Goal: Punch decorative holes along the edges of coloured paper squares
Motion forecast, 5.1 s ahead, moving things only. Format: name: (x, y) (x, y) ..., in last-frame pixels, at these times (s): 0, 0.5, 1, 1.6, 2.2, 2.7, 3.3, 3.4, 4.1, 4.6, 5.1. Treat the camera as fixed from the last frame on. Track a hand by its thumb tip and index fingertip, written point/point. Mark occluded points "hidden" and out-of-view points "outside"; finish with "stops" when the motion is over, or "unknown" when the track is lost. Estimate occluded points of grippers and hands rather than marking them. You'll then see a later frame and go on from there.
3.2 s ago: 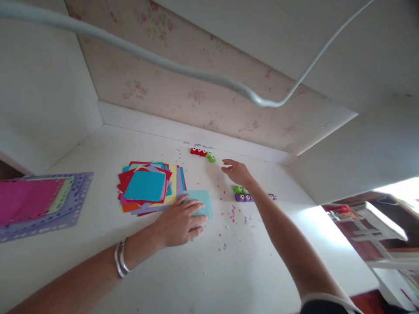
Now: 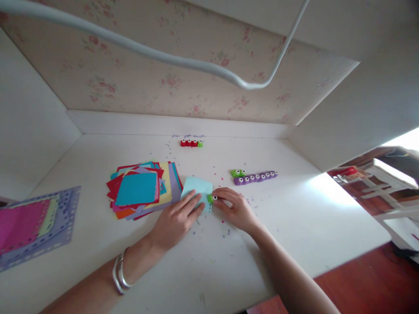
light blue paper square: (198, 192) (195, 197) (195, 203) stops
green googly-eyed craft punch: (211, 199) (210, 200) (209, 201) (209, 201) (208, 202) (209, 202) (209, 202) (210, 203) (225, 200) (251, 165) (247, 173)
left hand: (193, 211)/(204, 205) (197, 215)/(204, 207) (198, 221)/(199, 210) stops
right hand: (216, 201)/(211, 196) (215, 190)/(211, 192) (210, 196)/(209, 199) (209, 197)/(209, 200) (209, 197)/(208, 200) (208, 197)/(207, 200) (207, 199)/(206, 204) (207, 199)/(207, 204) (225, 196)/(223, 195) (254, 169)/(250, 165) (249, 167)/(245, 167)

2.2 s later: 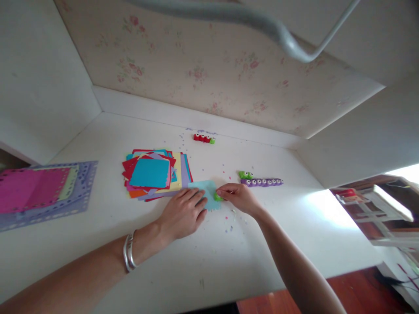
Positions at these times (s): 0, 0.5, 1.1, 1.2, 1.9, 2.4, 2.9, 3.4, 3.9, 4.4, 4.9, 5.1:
green googly-eyed craft punch: (218, 196) (218, 196) (218, 196) (218, 196) (233, 196) (262, 168) (255, 175) stops
green googly-eyed craft punch: (212, 140) (212, 140) (212, 140) (212, 140) (212, 140) (212, 140) (212, 140) (212, 140) (220, 157) (223, 184) (218, 189) (217, 189)
left hand: (207, 210)/(208, 201) (207, 210)/(209, 201) (207, 211)/(209, 202) (207, 211)/(209, 202) (207, 210)/(210, 202) (207, 210)/(210, 202) (207, 210)/(210, 202) (206, 211)/(209, 202) (206, 192)/(205, 177) (201, 188)/(203, 180) (202, 183)/(200, 182) (201, 184)/(200, 183)
right hand: (219, 192)/(217, 195) (218, 192)/(216, 195) (217, 194)/(214, 198) (217, 194)/(215, 198) (234, 193)/(231, 192) (265, 173)/(261, 169) (258, 170)/(254, 170) (220, 144)/(214, 134) (223, 158)/(219, 157) (229, 188)/(227, 183) (224, 193)/(221, 187) (223, 194)/(220, 188)

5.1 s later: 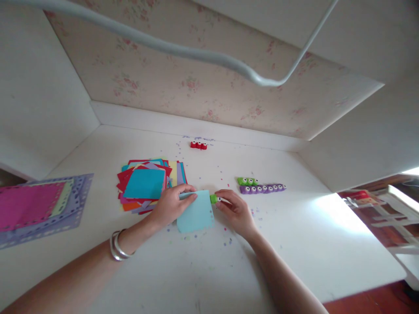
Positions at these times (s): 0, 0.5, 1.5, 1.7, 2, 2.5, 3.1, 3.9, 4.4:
green googly-eyed craft punch: (214, 199) (213, 201) (209, 206) (208, 206) (207, 206) (208, 207) (207, 206) (210, 206) (227, 207)
left hand: (196, 194)/(195, 192) (196, 194)/(196, 193) (196, 200)/(198, 196) (201, 219)/(201, 211) (201, 221)/(204, 209) stops
right hand: (219, 204)/(215, 198) (217, 206)/(214, 200) (215, 202)/(210, 200) (212, 202)/(209, 202) (211, 202)/(208, 205) (210, 203)/(208, 205) (210, 204)/(210, 206) (209, 205)/(212, 206) (228, 202)/(225, 206)

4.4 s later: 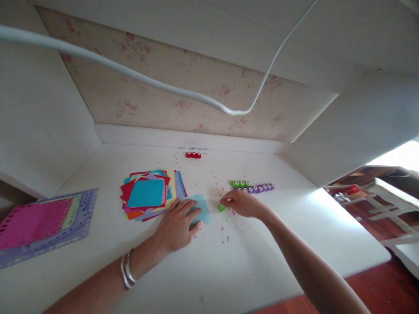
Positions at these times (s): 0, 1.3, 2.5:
green googly-eyed craft punch: (222, 207) (251, 183) hidden
red googly-eyed craft punch: (198, 155) (198, 155) (210, 186)
left hand: (200, 222)/(202, 212) (199, 217)/(202, 209) (194, 208)/(195, 200)
right hand: (223, 203)/(220, 207) (254, 181)/(250, 181) (212, 185)/(211, 183)

